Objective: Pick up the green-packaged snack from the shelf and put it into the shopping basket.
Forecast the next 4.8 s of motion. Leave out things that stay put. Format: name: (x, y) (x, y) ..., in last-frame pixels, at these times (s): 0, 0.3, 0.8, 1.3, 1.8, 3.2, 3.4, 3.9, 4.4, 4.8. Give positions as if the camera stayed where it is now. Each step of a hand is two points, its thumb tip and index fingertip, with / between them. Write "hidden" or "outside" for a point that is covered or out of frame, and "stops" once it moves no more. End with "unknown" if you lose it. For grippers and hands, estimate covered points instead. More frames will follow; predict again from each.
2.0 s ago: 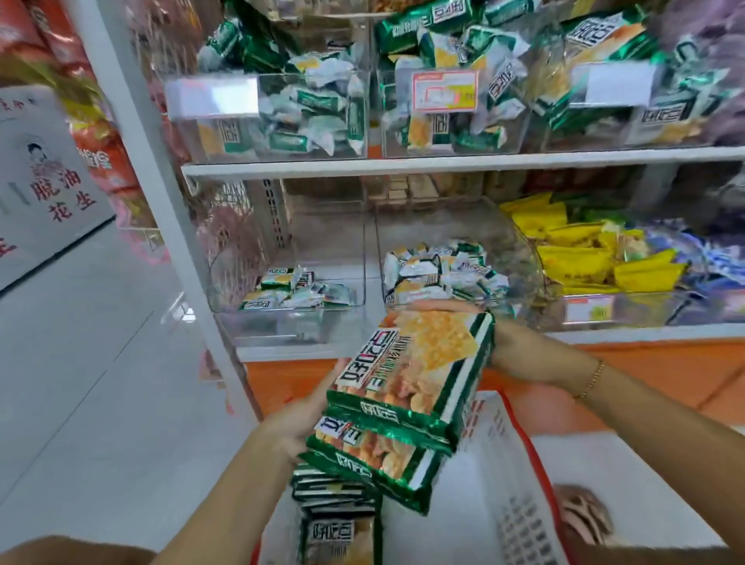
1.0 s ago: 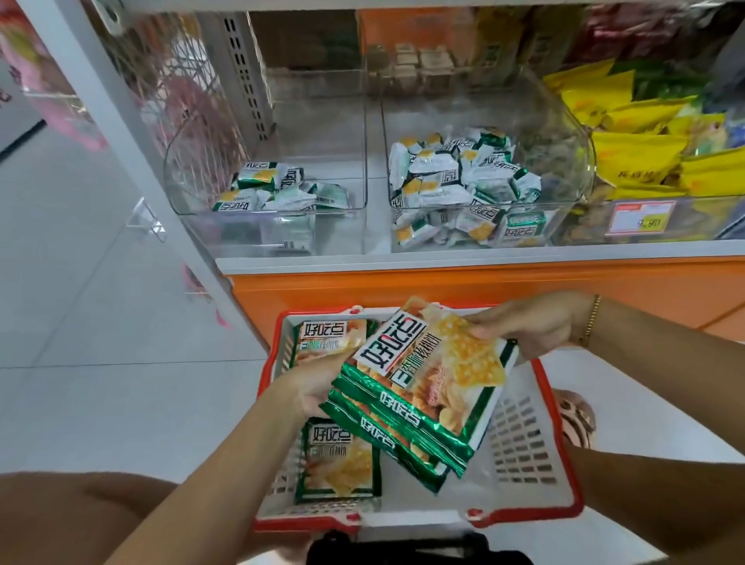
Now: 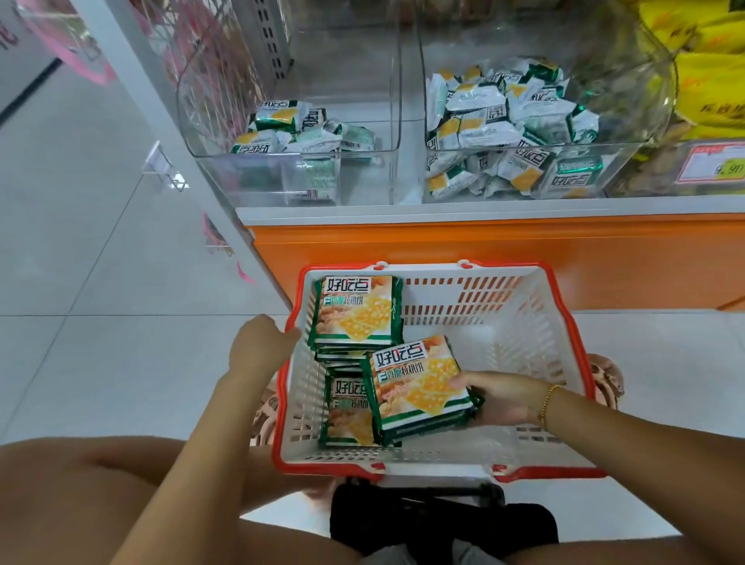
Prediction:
green biscuit pack: (419, 384) (398, 399) (353, 408) (361, 419) stops
green biscuit pack: (419, 429) (401, 440) hidden hidden hidden hidden hidden hidden hidden hidden
green biscuit pack: outside outside outside outside outside hidden hidden hidden (477, 154) (380, 327)
green biscuit pack: outside outside outside outside outside outside outside hidden outside (470, 280)
left hand: (296, 324)/(278, 331) (311, 347)/(295, 362) (312, 348)/(295, 356) (346, 247)/(336, 260) outside unknown
right hand: (444, 387)/(431, 389) (415, 410)/(407, 407) (373, 422)/(379, 417) (426, 256)/(446, 254) outside outside outside unknown

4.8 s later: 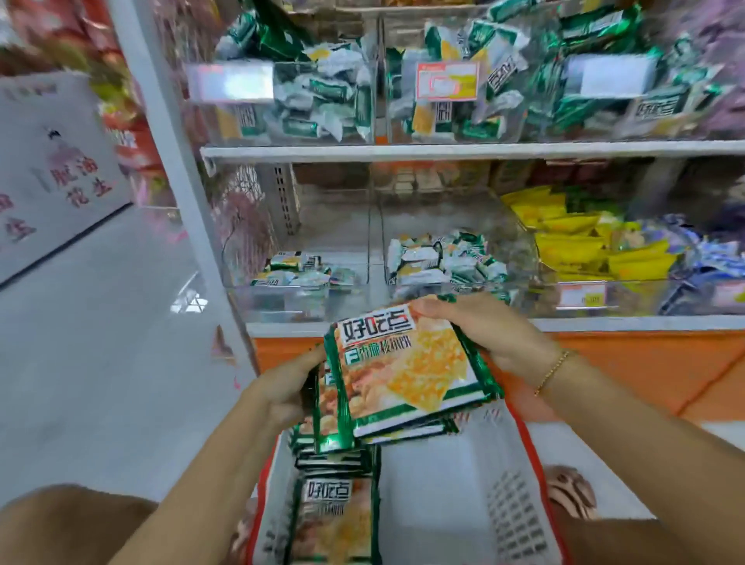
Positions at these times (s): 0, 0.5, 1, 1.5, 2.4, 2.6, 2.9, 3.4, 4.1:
green biscuit pack: (349, 410) (346, 520) (336, 523) (330, 542) hidden hidden hidden hidden hidden
green biscuit pack: (407, 367) (370, 473) (345, 478) (333, 491) hidden hidden hidden hidden hidden
green biscuit pack: (596, 26) (596, 26) (596, 26) (596, 26) (596, 26) (596, 26) (596, 26) (575, 35) outside
left hand: (337, 347)/(348, 363) (324, 438)/(322, 465) (313, 452)/(300, 478) (293, 458)/(276, 480) (403, 142)/(373, 183) (454, 41)/(435, 66) (514, 23)/(513, 1) (551, 15)/outside outside
right hand: (407, 301)/(425, 317) (400, 455)/(391, 454) (365, 478)/(369, 480) (342, 493)/(356, 475) (489, 165)/(516, 147) (594, 17)/outside (626, 13)/outside (592, 38)/(595, 6) outside

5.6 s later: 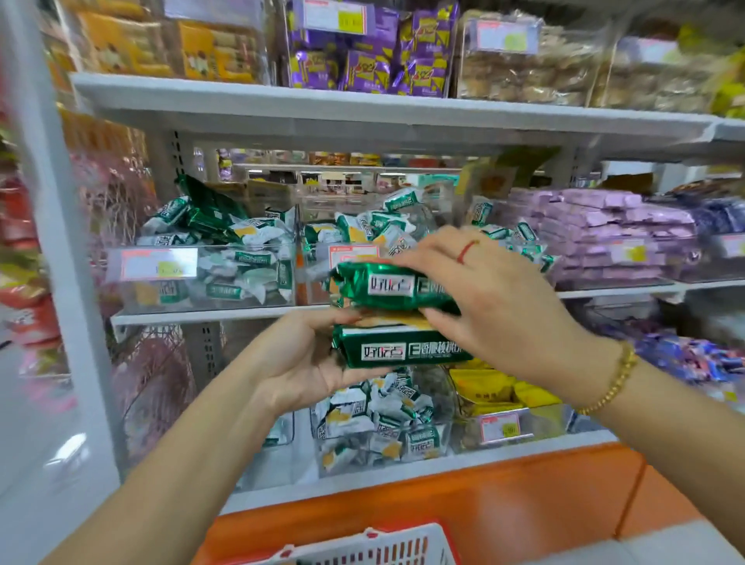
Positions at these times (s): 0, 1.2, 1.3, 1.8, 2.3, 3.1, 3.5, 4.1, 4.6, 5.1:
green biscuit pack: (402, 343) outside outside outside outside outside outside hidden hidden hidden
green biscuit pack: (393, 288) outside outside outside outside outside outside outside outside hidden
left hand: (366, 322)/(389, 320) outside outside outside outside outside outside outside (182, 494)/(167, 545) (162, 219)/(152, 221)
right hand: (429, 310)/(400, 254) (414, 561)/outside (420, 561)/outside outside outside outside/(291, 557) outside outside (265, 487)/(282, 514) (247, 203)/(260, 203)

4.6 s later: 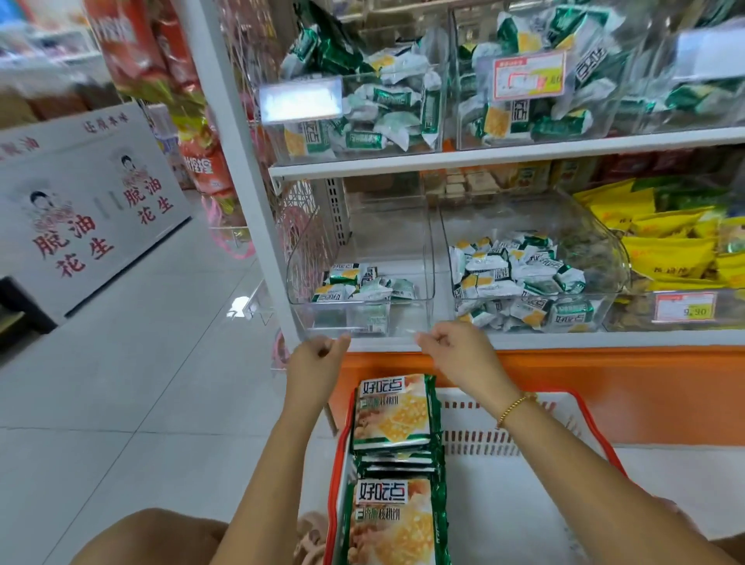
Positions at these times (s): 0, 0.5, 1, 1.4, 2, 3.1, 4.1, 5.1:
green biscuit pack: (332, 41) (332, 41) (321, 41) (365, 42) outside outside outside (445, 120)
left hand: (347, 327)/(338, 363) (310, 32)/(298, 41) (289, 52)/(290, 62) (310, 63)/(300, 46) outside/(302, 33) outside outside unknown
right hand: (416, 332)/(431, 356) outside (334, 94)/(303, 12) (348, 7)/outside outside (481, 65)/(464, 41) (523, 39)/(528, 24) outside

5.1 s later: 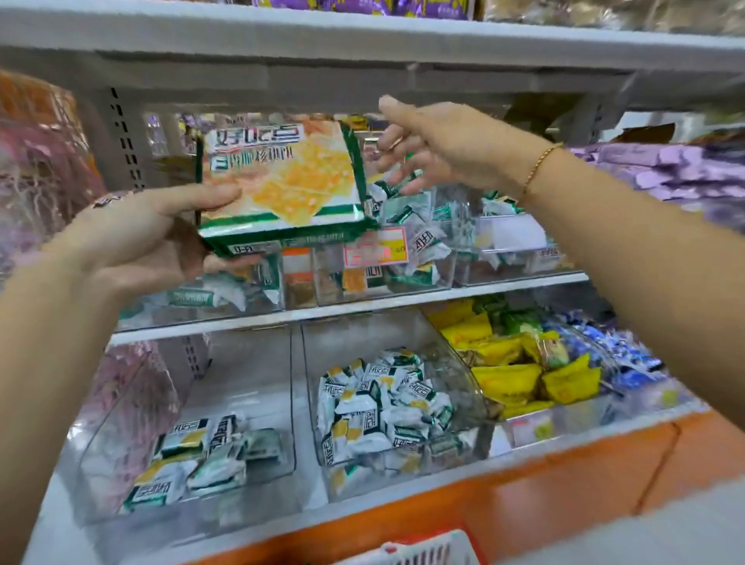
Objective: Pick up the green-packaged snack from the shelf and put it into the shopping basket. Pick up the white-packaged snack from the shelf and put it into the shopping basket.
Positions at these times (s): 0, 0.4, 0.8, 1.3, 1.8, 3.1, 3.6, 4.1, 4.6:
green biscuit pack: (268, 306) (303, 396) outside outside outside hidden hidden hidden hidden
small white snack packets: hidden hidden hidden hidden hidden (352, 401) (350, 369) (357, 407) (357, 409)
small white snack packets: hidden hidden hidden hidden hidden hidden (362, 431) (389, 405) (383, 392)
right hand: (376, 111)/(381, 154) (367, 373)/(348, 373) outside outside outside (395, 434)/(370, 396) (356, 434)/(357, 399) (386, 410)/(380, 381) (387, 400)/(379, 373)

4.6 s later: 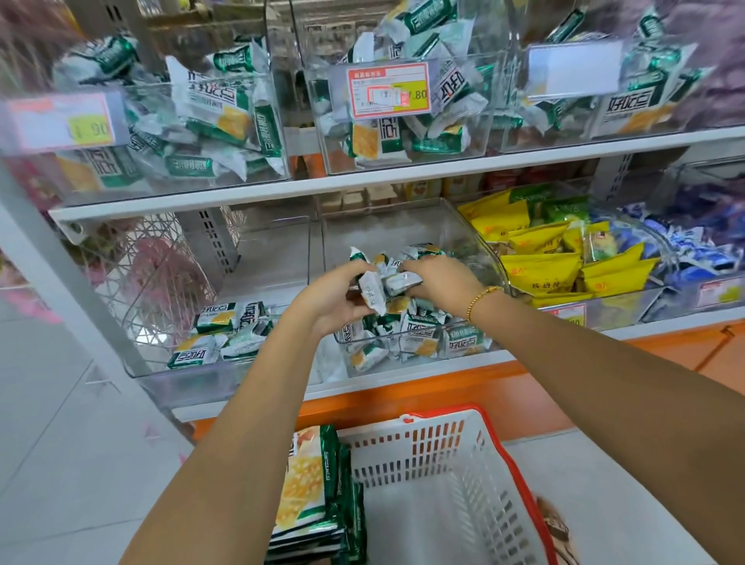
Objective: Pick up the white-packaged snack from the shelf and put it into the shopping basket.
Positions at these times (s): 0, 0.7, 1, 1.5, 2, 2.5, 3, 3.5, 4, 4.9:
small white snack packets: (370, 289) (411, 517) (407, 525) (394, 509) (400, 485) (399, 515) stops
small white snack packets: (402, 281) (452, 483) (454, 508) (436, 496) (442, 497) stops
small white snack packets: hidden (386, 295) (386, 295) (386, 295) (386, 295) (386, 298) (387, 301) (386, 305) (383, 267) (374, 353)
small white snack packets: hidden hidden hidden (435, 293) (435, 293) (435, 293) (419, 296) (419, 294) (414, 297) (428, 255)
left hand: (378, 269)/(381, 274) (429, 514)/(421, 526) (424, 537)/(415, 540) (404, 516)/(377, 503) (410, 482)/(406, 490) (421, 274)/(416, 290) (398, 308)/(389, 275) (396, 313)/(393, 268) (394, 285)/(370, 232) (377, 341)/(391, 340)
right hand: (407, 289)/(400, 264) (444, 480)/(441, 454) (449, 507)/(460, 508) (429, 495)/(438, 491) (435, 466)/(433, 465) (459, 300)/(468, 291) (416, 315)/(418, 279) (414, 309)/(436, 285) (411, 314)/(432, 295) (419, 281)/(443, 226)

